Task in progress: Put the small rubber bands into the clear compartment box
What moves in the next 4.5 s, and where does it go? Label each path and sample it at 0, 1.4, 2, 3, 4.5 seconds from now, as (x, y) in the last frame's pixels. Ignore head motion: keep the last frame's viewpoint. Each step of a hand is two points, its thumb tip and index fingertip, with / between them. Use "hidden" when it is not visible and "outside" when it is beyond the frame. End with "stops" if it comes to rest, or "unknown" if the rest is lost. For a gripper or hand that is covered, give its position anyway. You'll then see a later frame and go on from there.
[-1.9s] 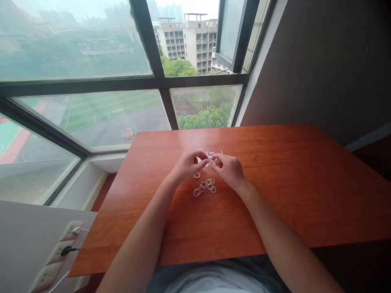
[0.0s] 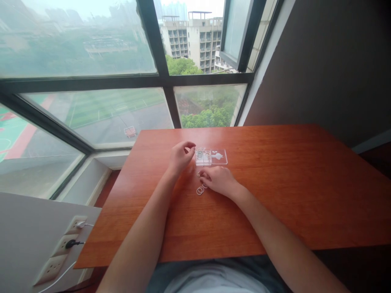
yellow rubber band: (200, 173) (209, 172) (209, 171) (209, 170) (212, 159)
left hand: (194, 149)/(195, 148) (207, 153)/(207, 153) (202, 151)/(203, 149) (201, 158)/(204, 154) (212, 161)/(214, 159)
right hand: (202, 178)/(202, 176) (216, 157)/(216, 158) (211, 170)/(209, 171) (212, 173)/(211, 173) (216, 164)/(214, 163)

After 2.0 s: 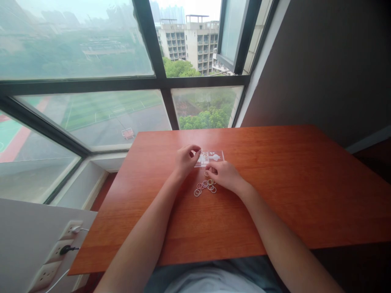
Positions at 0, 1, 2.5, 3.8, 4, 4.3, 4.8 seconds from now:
yellow rubber band: (207, 173) (207, 171) (209, 160) hidden hidden hidden hidden
left hand: (200, 152)/(201, 151) (199, 159)/(202, 155) (210, 162)/(212, 160) (199, 158)/(203, 155) stops
right hand: (209, 172)/(207, 172) (210, 174)/(209, 174) (214, 165)/(212, 164) (216, 172)/(214, 173) (215, 174)/(213, 175) (211, 182)/(212, 183) (212, 174)/(210, 175)

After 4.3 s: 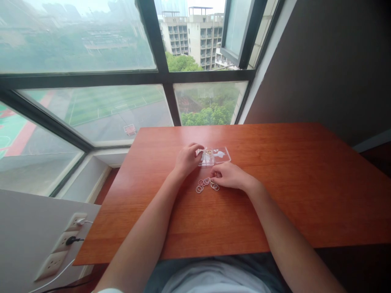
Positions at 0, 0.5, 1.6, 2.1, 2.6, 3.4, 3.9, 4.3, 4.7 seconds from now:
yellow rubber band: (212, 178) (212, 171) (215, 156) hidden hidden hidden hidden hidden hidden
yellow rubber band: hidden (210, 179) (210, 179) (210, 179) (210, 178) (211, 178) (210, 177) (212, 160) (216, 154)
left hand: (201, 153)/(204, 151) (201, 154)/(205, 151) (203, 151)/(205, 151) (203, 151)/(204, 151) (201, 151)/(203, 150) (200, 150)/(203, 149) (200, 151)/(203, 150) (201, 152)/(204, 150) (214, 153)/(215, 156)
right hand: (213, 178)/(214, 180) (214, 170)/(212, 171) (217, 161)/(216, 161) (214, 171)/(212, 170) (215, 177)/(212, 177) (213, 177)/(211, 177) (211, 177)/(212, 179) (214, 163)/(213, 163) (219, 156)/(218, 156)

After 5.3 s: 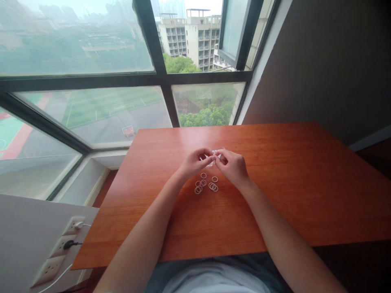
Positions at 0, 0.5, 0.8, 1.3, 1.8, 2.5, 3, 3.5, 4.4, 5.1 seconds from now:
pink rubber band: (203, 175) (203, 175) (203, 175) (203, 175) (203, 175) (205, 176) (205, 175) (207, 160) hidden hidden
left hand: (217, 158)/(214, 159) (212, 156)/(211, 157) (200, 151)/(201, 151) (201, 152)/(202, 151) (196, 151)/(197, 150) (197, 152)/(199, 152) (200, 152)/(200, 153) (208, 155)/(206, 159) (199, 155)/(198, 156) (198, 154)/(198, 156)
right hand: (216, 158)/(215, 157) (215, 158)/(214, 158) (209, 169)/(208, 169) (208, 172)/(208, 172) (210, 173)/(208, 173) (208, 176)/(208, 177) (209, 175)/(208, 176) (213, 163)/(210, 164) (213, 162)/(212, 162) (211, 172)/(208, 172)

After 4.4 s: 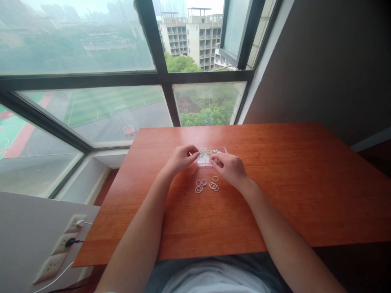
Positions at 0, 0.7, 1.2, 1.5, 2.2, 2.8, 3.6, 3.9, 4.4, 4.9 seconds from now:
purple rubber band: (204, 182) (204, 182) (204, 182) (205, 181) (207, 160) (204, 162) stops
pink rubber band: hidden hidden hidden hidden (204, 181) (204, 181) (204, 181) (204, 180) (205, 178) (213, 159)
left hand: (200, 154)/(199, 156) (199, 154)/(199, 155) (199, 153)/(199, 155) (199, 154)/(199, 155) (206, 157)/(206, 159) (203, 154)/(203, 155) (198, 152)/(199, 152) (199, 152)/(200, 153) (199, 153)/(200, 153) (203, 154)/(203, 154)
right hand: (214, 162)/(212, 161) (211, 171)/(208, 171) (209, 185)/(205, 185) (209, 183)/(207, 186) (211, 164)/(209, 164) (211, 165)/(209, 166) (208, 172)/(205, 171) (206, 178)/(205, 180) (207, 177)/(207, 177) (215, 159)/(214, 159)

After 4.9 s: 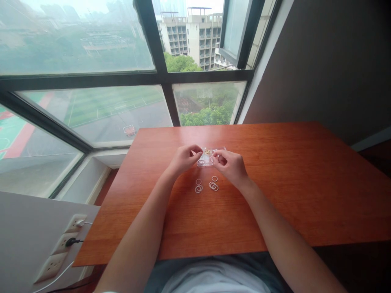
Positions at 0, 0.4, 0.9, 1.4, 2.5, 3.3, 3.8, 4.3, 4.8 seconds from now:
pink rubber band: (199, 181) (199, 181) (199, 181) (199, 181) (205, 178) (213, 156) (211, 158) (210, 157) hidden
left hand: (203, 153)/(203, 154) (213, 159)/(213, 161) (206, 155)/(206, 158) (199, 154)/(200, 156) (198, 153)/(200, 153) (201, 154)/(201, 155) (211, 159)/(211, 162) (207, 158)/(207, 160) (200, 153)/(199, 156)
right hand: (215, 159)/(213, 159) (215, 159)/(213, 158) (215, 158)/(213, 158) (215, 159)/(213, 159) (207, 176)/(208, 176) (216, 160)/(214, 159) stops

